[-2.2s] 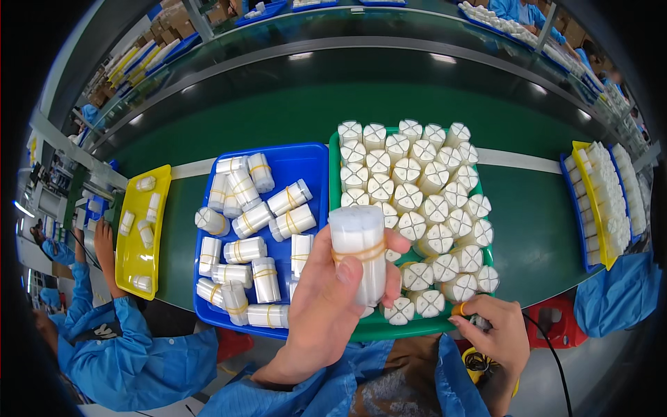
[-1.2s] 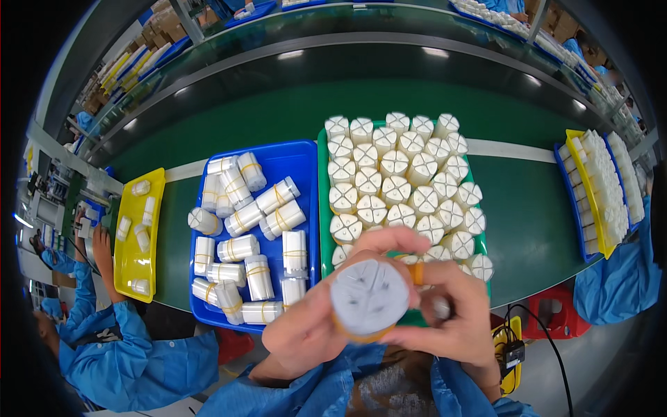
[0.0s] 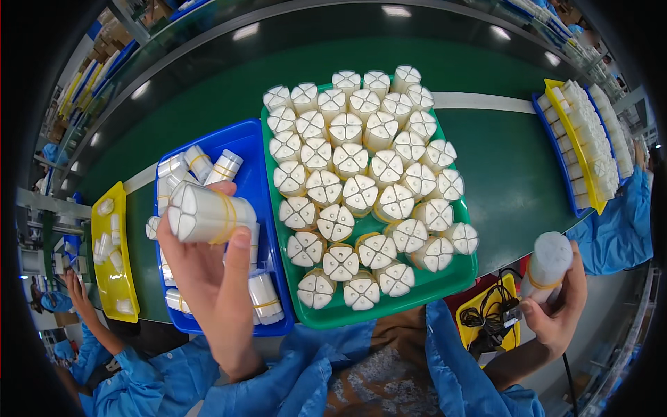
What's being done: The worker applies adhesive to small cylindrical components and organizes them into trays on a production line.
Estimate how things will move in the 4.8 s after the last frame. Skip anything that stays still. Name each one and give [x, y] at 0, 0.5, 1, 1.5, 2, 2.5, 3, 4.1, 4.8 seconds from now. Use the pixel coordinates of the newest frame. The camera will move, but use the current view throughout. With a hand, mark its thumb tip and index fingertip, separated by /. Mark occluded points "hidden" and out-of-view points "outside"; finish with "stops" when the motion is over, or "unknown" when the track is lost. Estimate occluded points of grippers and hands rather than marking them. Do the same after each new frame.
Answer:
white rubber-banded cylinder bundle: [546, 267] [474, 271] [460, 266] [463, 250] [459, 244] stops
white rubber-banded cylinder bundle: [211, 216] [243, 230] [286, 216] [303, 219] [327, 217] [333, 228] [355, 264] [484, 317] [432, 299]
white rubber-banded cylinder bundle: [243, 246] [243, 246] [243, 246] [243, 246] [243, 246] [243, 246] [243, 246] [231, 211] [319, 212]
plastic-wrapped pen-shaped tool: [515, 312] [497, 293] [486, 291] [481, 281] [479, 270] [501, 278] [430, 285] [522, 329] hidden
left hand: [233, 223]/[184, 187] [270, 234]/[199, 207] [252, 239]/[247, 188] [269, 218]/[309, 186] [264, 208]/[337, 186] [269, 204]/[356, 203] [296, 217]/[420, 225] [208, 198]/[209, 159] [320, 226]/[326, 172]
right hand: [525, 306]/[548, 256] [472, 292]/[494, 261] [457, 284]/[480, 258] [454, 262]/[483, 250] [447, 260]/[477, 239] [459, 276]/[495, 245] [372, 324]/[386, 278] [465, 346]/[497, 297] [419, 320]/[449, 294]

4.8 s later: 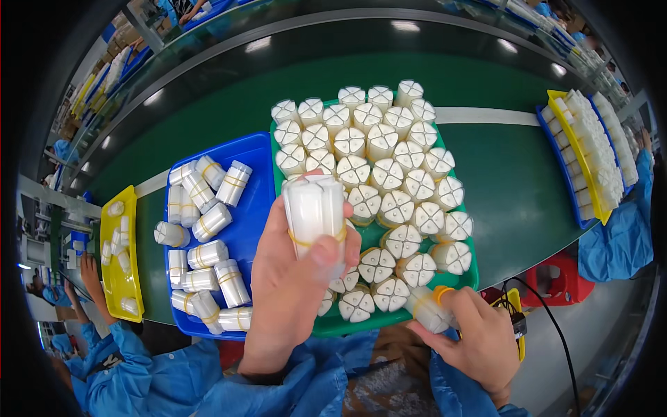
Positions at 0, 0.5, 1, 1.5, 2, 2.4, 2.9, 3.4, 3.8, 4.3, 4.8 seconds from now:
white rubber-banded cylinder bundle: [430, 310] [435, 297] [435, 291] [436, 290] [437, 289] [439, 288] [439, 288] [439, 288] hidden hidden hidden
white rubber-banded cylinder bundle: [316, 221] [286, 229] [325, 256] [388, 289] [399, 297] [360, 277] [381, 283] [377, 264] [391, 296] [402, 303] [413, 311]
plastic-wrapped pen-shaped tool: hidden hidden hidden [457, 299] [450, 279] [450, 297] [449, 313] [493, 295] [455, 277] [459, 295] [487, 294]
left hand: [317, 234]/[326, 185] [297, 253]/[257, 219] [310, 247]/[334, 185] [329, 244]/[409, 226] [366, 277]/[417, 239] [318, 263]/[382, 219] [352, 259]/[401, 238] [394, 289]/[398, 224] [353, 262]/[426, 240] [372, 266]/[434, 257] [379, 284]/[441, 269]
right hand: [418, 330]/[447, 305] [418, 310]/[454, 289] [418, 307]/[454, 280] [643, 238]/[596, 301] [637, 186]/[595, 261] [604, 243]/[557, 243] [368, 336]/[402, 246] [447, 303]/[450, 234] [623, 185]/[585, 263] [634, 254]/[578, 318] [634, 181]/[602, 250]

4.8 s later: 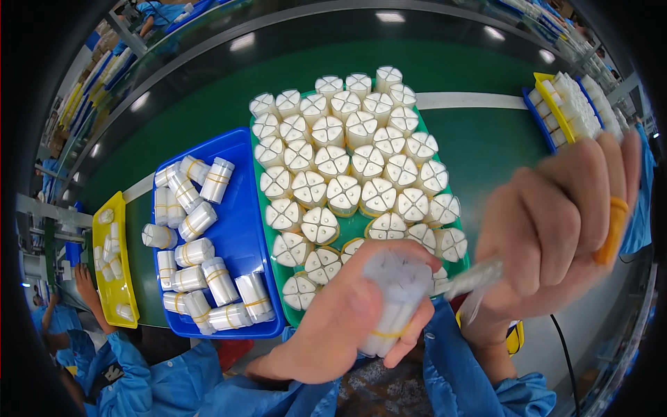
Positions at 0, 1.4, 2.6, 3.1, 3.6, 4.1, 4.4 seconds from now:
white rubber-banded cylinder bundle: [392, 299] [353, 268] [361, 274] [347, 271] [315, 257] [327, 277] [311, 252]
plastic-wrapped pen-shaped tool: [471, 279] [414, 251] [405, 271] [365, 268] [399, 280] [379, 321] [377, 308]
left hand: [352, 271]/[423, 256] [273, 232]/[381, 211] [314, 249]/[379, 226] [311, 268]/[353, 225] [248, 239]/[342, 213] [284, 250]/[340, 230] [347, 284]/[319, 207]
right hand: [626, 156]/[595, 230] [616, 147]/[576, 220] [618, 248]/[546, 282] [576, 98]/[540, 213] [367, 305]/[383, 218] [345, 261]/[333, 238] [337, 297]/[340, 251]

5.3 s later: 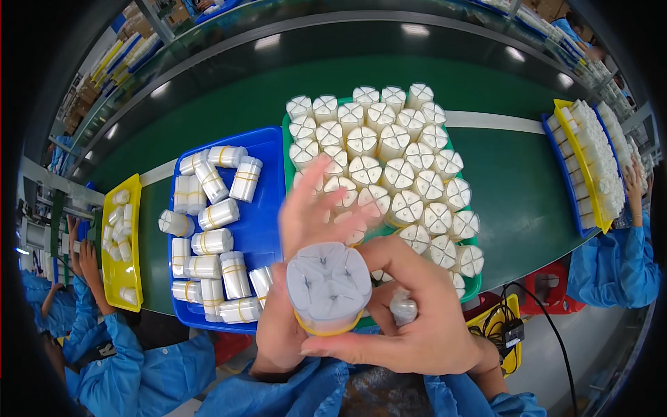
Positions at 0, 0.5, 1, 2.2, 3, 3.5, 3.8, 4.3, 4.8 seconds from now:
white rubber-banded cylinder bundle: [328, 289] [395, 285] [520, 317] [468, 277] hidden hidden hidden hidden hidden
green plastic tray of bundles: [379, 203] [379, 203] [379, 203] [379, 198] [381, 159] [505, 133] [431, 170] [417, 182] [419, 189]
plastic-wrapped pen-shaped tool: [403, 308] [464, 291] [556, 330] hidden hidden [578, 236] [520, 242] [506, 232] [514, 229]
left hand: [279, 227]/[320, 167] [336, 252]/[337, 222] [357, 261]/[345, 223] [279, 235]/[278, 229] [300, 169]/[326, 156] [435, 121]/[417, 69] [345, 216]/[329, 149] [343, 254]/[326, 236] [341, 249]/[325, 215]
right hand: [335, 327]/[350, 251] [382, 303]/[404, 224] [501, 353]/[538, 299] [452, 315]/[477, 266] [523, 241]/[504, 249] [578, 214]/[572, 204] [516, 236]/[520, 218] [493, 239]/[506, 217] [499, 230]/[505, 229]

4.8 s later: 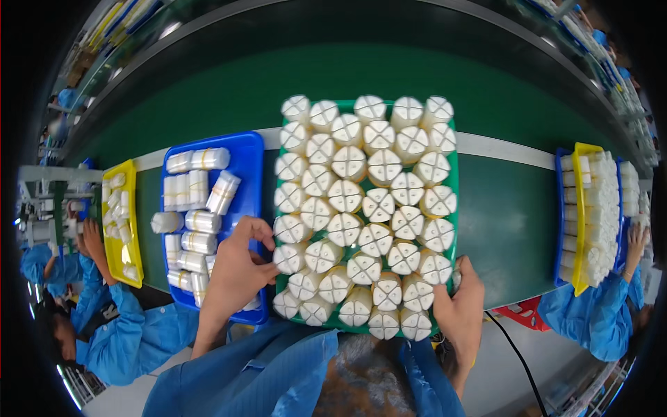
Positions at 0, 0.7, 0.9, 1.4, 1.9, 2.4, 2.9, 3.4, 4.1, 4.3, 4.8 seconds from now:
white rubber-banded cylinder bundle: [222, 193] [222, 193] [222, 193] [222, 193] [222, 193] [222, 193] [222, 193] [222, 193] [205, 195] [223, 195] [180, 209]
green plastic tray of bundles: [365, 217] [363, 214] [360, 211] [363, 207] [476, 176] [569, 222] [613, 212] [615, 246] stops
plastic-wrapped pen-shaped tool: [456, 279] hidden hidden hidden hidden hidden hidden hidden [372, 189] [374, 192] [278, 245]
left hand: [280, 265]/[270, 234] [289, 263]/[273, 256] [281, 248]/[270, 251] [281, 247]/[294, 203] [413, 265]/[416, 202] [436, 350]/[472, 294] [300, 265]/[308, 229] [322, 290]/[328, 285] [218, 198]/[199, 179] [234, 192]/[219, 177] [167, 201]/[206, 165]
right hand: [438, 277]/[448, 275] [436, 281]/[449, 276] [433, 281]/[447, 276] [473, 279]/[467, 273] [511, 303]/[512, 275] [592, 341]/[600, 319] [627, 292]/[630, 276] [621, 329]/[619, 308] [368, 186]/[370, 164] [371, 185]/[374, 164] [247, 225]/[237, 218]

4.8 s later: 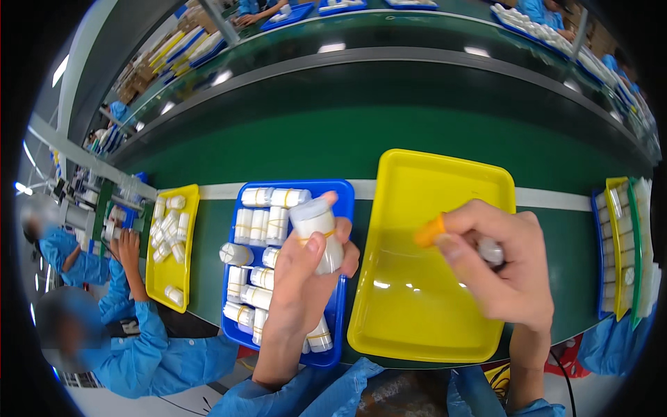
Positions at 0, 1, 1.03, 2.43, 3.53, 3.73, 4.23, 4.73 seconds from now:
white rubber-banded cylinder bundle: [317, 236] [396, 283] [400, 283] [404, 166] stops
white rubber-banded cylinder bundle: [277, 224] hidden hidden [370, 251] [397, 272] [423, 285] [425, 293] [437, 293]
plastic-wrapped pen-shaped tool: [489, 251] hidden hidden [483, 181] [564, 280] [557, 257] [538, 272] [538, 272]
light blue paper slip: hidden hidden hidden [568, 323] [568, 323] [568, 323] [562, 325] outside
left hand: [303, 223]/[338, 198] [293, 221]/[275, 206] [289, 220]/[270, 205] [353, 239]/[392, 231] [392, 253]/[437, 246] [436, 278]/[452, 255] [447, 290]/[451, 263] [463, 301]/[450, 270]
right hand: [450, 241]/[440, 235] [381, 298]/[364, 248] [380, 298]/[364, 247] [458, 196]/[474, 157] [560, 287]/[571, 276] [547, 273]/[561, 268] [565, 350]/[558, 342] [481, 409]/[481, 408]

